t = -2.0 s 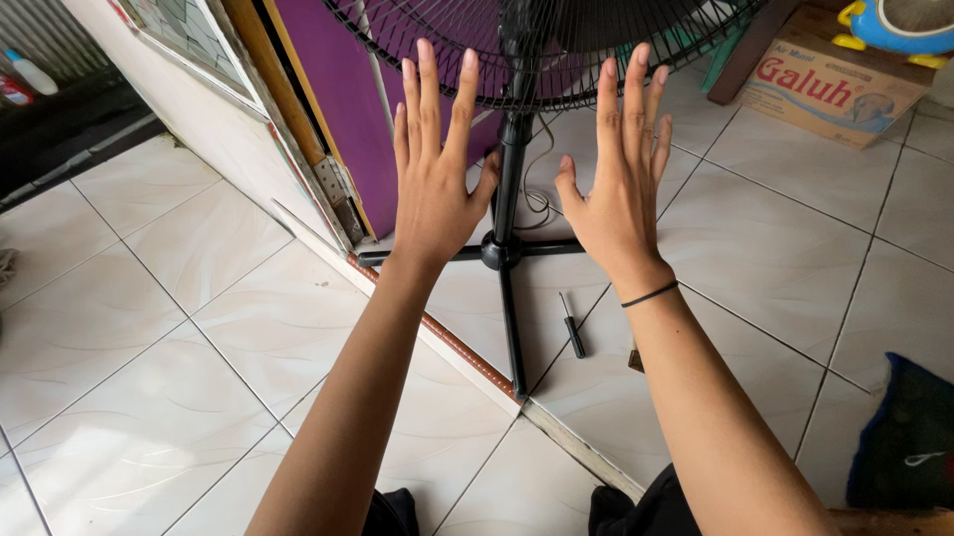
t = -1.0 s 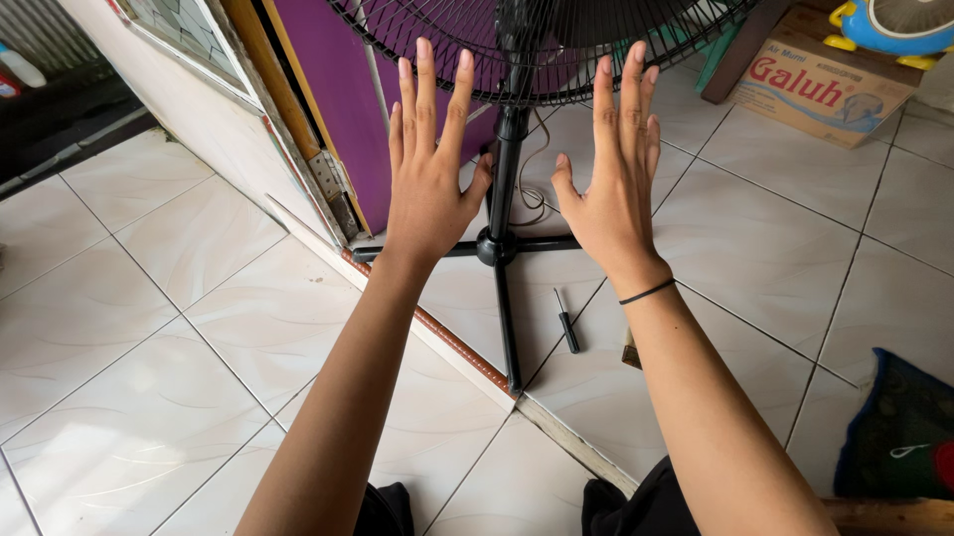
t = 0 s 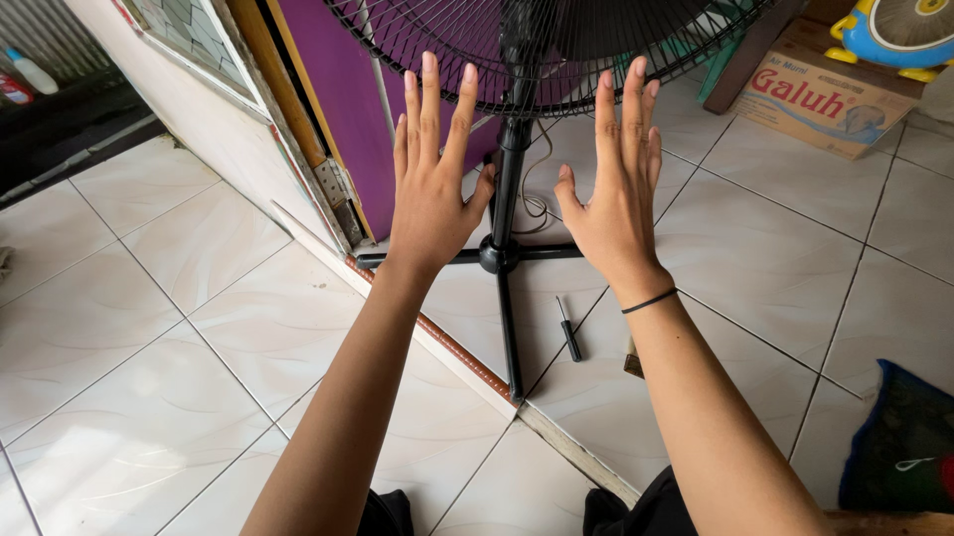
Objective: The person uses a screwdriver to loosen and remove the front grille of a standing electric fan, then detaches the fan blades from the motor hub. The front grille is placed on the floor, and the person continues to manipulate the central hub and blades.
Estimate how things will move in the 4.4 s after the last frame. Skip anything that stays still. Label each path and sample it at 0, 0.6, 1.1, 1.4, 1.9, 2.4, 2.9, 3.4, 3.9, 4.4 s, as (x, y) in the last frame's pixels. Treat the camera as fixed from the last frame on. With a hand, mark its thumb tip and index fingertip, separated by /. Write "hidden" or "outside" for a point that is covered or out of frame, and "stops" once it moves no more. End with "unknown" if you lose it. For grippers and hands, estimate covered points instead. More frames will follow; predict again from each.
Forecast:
black-handled screwdriver: (568, 331) (568, 331) (568, 331) (568, 331) (568, 331) (568, 331) (564, 323) (539, 270) (490, 239) (515, 229)
left hand: (485, 163)/(472, 75) (488, 164)/(470, 79) (489, 176)/(477, 90) (494, 194)/(491, 114) (505, 236)/(508, 189) (502, 277)/(502, 266) (494, 287)/(495, 282) (506, 273)/(507, 261) (531, 249)/(513, 235) (516, 228)/(513, 237)
right hand: (568, 170)/(608, 75) (574, 168)/(610, 77) (581, 182)/(611, 94) (591, 195)/(613, 113) (574, 247)/(577, 214) (562, 316)/(570, 307) (563, 335)/(574, 327) (548, 272)/(558, 267) (521, 221)/(529, 220) (579, 179)/(573, 190)

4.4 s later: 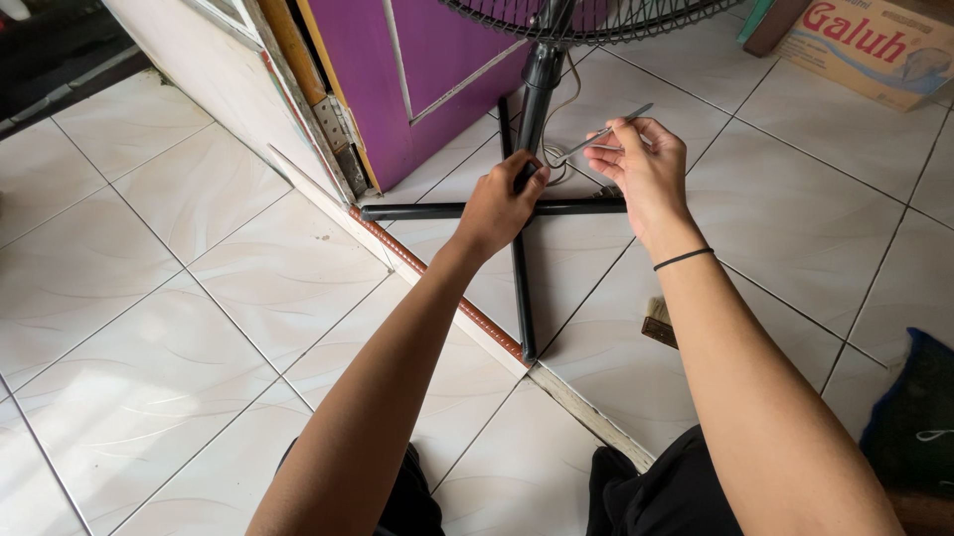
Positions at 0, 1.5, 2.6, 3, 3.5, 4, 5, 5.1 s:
black-handled screwdriver: (566, 155) (567, 131) (561, 133) (564, 133) (552, 143) (553, 145) (558, 176) (574, 167)
left hand: (542, 175)/(537, 186) (536, 169)/(546, 143) (540, 160)/(542, 154) (544, 162)/(542, 151) (555, 160)/(550, 154) (547, 165)/(543, 149) (567, 143)/(562, 76) (553, 118)/(530, 62)
right hand: (617, 119)/(609, 132) (606, 101)/(598, 89) (603, 96)/(596, 101) (605, 98)/(598, 102) (566, 120)/(559, 134) (568, 124)/(555, 131) (591, 118)/(553, 139) (614, 108)/(578, 130)

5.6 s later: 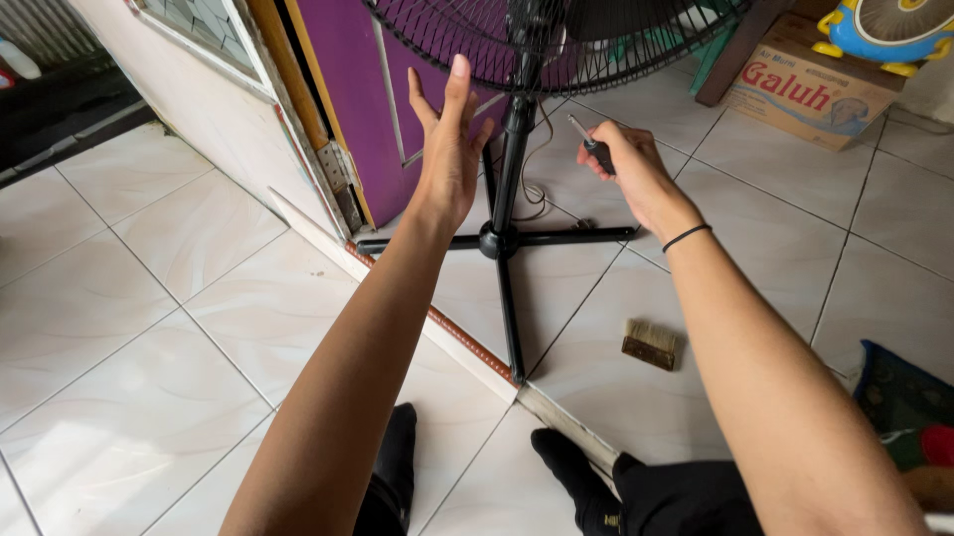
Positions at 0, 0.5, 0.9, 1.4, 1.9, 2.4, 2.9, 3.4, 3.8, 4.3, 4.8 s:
black-handled screwdriver: (593, 146) (576, 127) (594, 120) (592, 117) (589, 113) (595, 114) (595, 113) (589, 114) stops
left hand: (461, 79)/(409, 82) (459, 53)/(428, 40) (460, 57)/(437, 52) (460, 59)/(435, 51) (458, 59)/(454, 47) (455, 59)/(460, 46) (441, 56)/(469, 50) (442, 55)/(475, 44) (445, 58)/(473, 48) (442, 55)/(468, 47) (442, 55)/(458, 48)
right hand: (597, 130)/(588, 161) (572, 119)/(567, 141) (580, 114)/(574, 125) (576, 117)/(575, 116) (576, 114)/(574, 109) (584, 119)/(583, 113) (585, 117)/(583, 108) (615, 97)/(611, 114) (609, 96)/(620, 118) (602, 100)/(596, 130) (605, 102)/(597, 119)

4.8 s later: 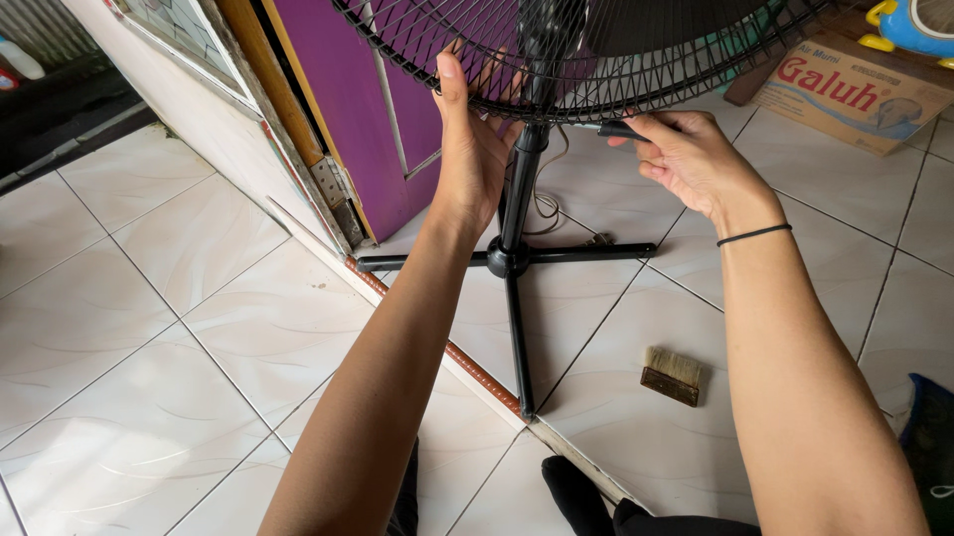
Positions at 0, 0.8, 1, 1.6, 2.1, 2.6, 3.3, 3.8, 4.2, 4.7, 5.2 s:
left hand: (442, 73)/(464, 56) (437, 70)/(474, 51) (440, 75)/(466, 47) (436, 72)/(471, 48) (437, 74)/(472, 49) (434, 69)/(468, 45) (442, 73)/(481, 53) (446, 77)/(474, 52) (449, 75)/(481, 57) (459, 76)/(444, 47) (472, 74)/(444, 48)
right hand: (630, 117)/(620, 136) (638, 109)/(645, 125) (634, 104)/(652, 131) (630, 114)/(634, 124) (631, 106)/(632, 139) (630, 116)/(628, 125) (638, 102)/(630, 139) (636, 112)/(627, 127) (635, 106)/(638, 127) (632, 104)/(622, 148) (627, 117)/(637, 139)

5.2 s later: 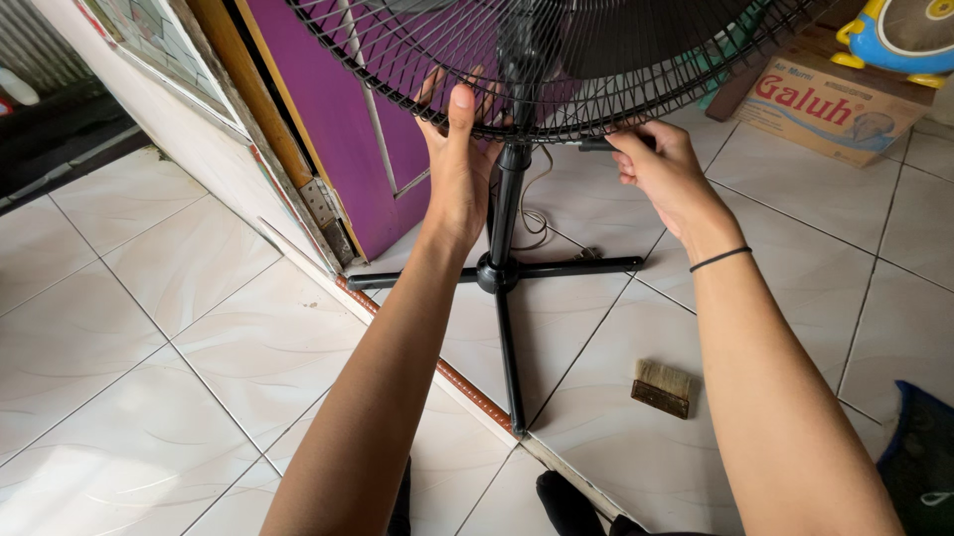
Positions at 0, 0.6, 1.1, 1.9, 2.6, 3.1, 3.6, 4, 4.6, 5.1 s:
left hand: (457, 99)/(431, 73) (452, 97)/(433, 70) (451, 99)/(429, 73) (456, 97)/(429, 76) (467, 96)/(423, 85) (464, 97)/(418, 91) (465, 98)/(419, 91) (465, 99)/(418, 99) (465, 100)/(418, 86) (464, 100)/(422, 91)

